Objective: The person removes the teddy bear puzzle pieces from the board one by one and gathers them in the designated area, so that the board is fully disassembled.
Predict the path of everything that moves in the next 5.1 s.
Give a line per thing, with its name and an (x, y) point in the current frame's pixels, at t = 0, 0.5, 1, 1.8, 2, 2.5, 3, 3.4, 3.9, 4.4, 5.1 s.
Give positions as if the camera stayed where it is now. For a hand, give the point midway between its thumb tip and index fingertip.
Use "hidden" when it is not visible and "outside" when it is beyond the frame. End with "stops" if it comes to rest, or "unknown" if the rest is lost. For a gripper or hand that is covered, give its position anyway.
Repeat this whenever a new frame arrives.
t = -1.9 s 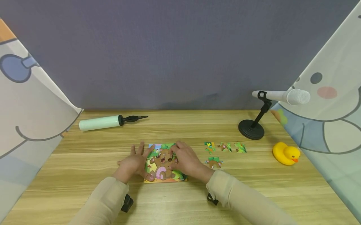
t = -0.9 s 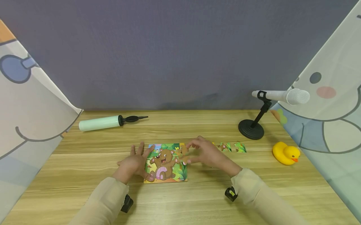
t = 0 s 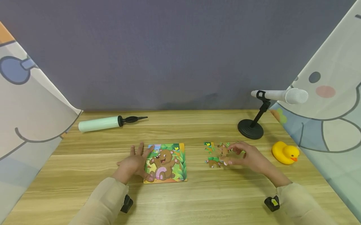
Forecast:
brown bear-body puzzle piece: (224, 153) (233, 159) stops
pink and brown bear-foot puzzle piece: (164, 174) (164, 174) (164, 174) (164, 174) (164, 174) (164, 174) (164, 174) (164, 174) (166, 171) (166, 171) (179, 166)
right hand: (229, 159) (239, 165) (238, 166) (207, 158) (197, 159) (178, 167) (168, 175) (166, 177) (168, 173) (169, 174) (182, 169)

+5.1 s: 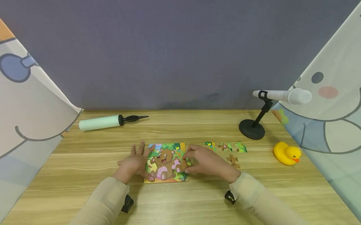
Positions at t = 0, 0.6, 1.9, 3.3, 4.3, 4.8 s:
pink and brown bear-foot puzzle piece: (180, 166) (206, 159) (247, 161) stops
right hand: (183, 169) (209, 162) (253, 164) (246, 155) (187, 152) (166, 158)

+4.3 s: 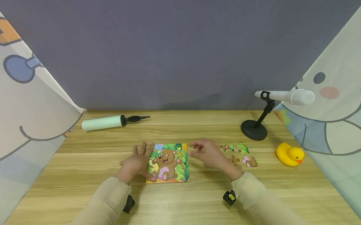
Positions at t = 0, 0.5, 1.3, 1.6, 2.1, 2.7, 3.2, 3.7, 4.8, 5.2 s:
blue and green corner puzzle piece: (157, 149) (157, 149) (157, 149) (158, 150) (159, 150) (161, 151) (174, 155) (192, 154) (218, 178) (218, 178)
right hand: (188, 153) (168, 158) (159, 160) (160, 158) (158, 157) (162, 159) (175, 158) (194, 157) (223, 183) (223, 183)

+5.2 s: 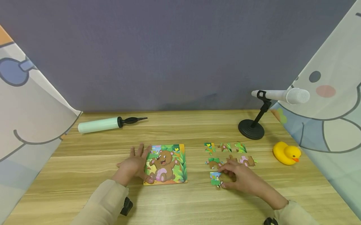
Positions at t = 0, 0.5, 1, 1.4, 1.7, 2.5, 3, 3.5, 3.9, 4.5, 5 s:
bear-arm edge puzzle piece: (153, 162) (153, 162) (153, 162) (153, 162) (153, 162) (153, 162) (155, 162) (154, 163) (154, 162) (158, 161) (161, 160)
right hand: (221, 184) (219, 182) (202, 167) (187, 161) (175, 162) (156, 168) (155, 168) (156, 168) (155, 166) (156, 166) (159, 164)

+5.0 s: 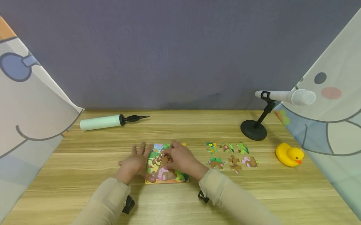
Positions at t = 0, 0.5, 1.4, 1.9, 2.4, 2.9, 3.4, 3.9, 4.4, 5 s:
bear-arm edge puzzle piece: (163, 159) (165, 160) (184, 158) (205, 162) (229, 169) (240, 179) (241, 181) stops
right hand: (161, 163) (163, 165) (184, 162) (207, 166) (232, 173) (243, 183) (245, 186) (234, 173) (203, 168) (170, 175)

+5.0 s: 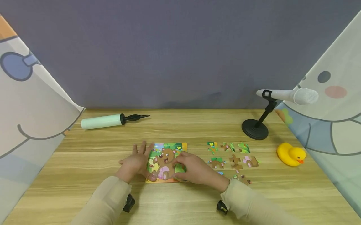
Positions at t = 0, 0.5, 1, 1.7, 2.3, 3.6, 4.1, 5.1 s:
yellow bear-paw corner puzzle piece: (153, 174) (153, 174) (157, 171) (164, 164) (163, 165) (206, 164) (242, 166) (261, 180)
right hand: (171, 174) (158, 179) (159, 179) (163, 168) (164, 171) (209, 168) (248, 170) (269, 187)

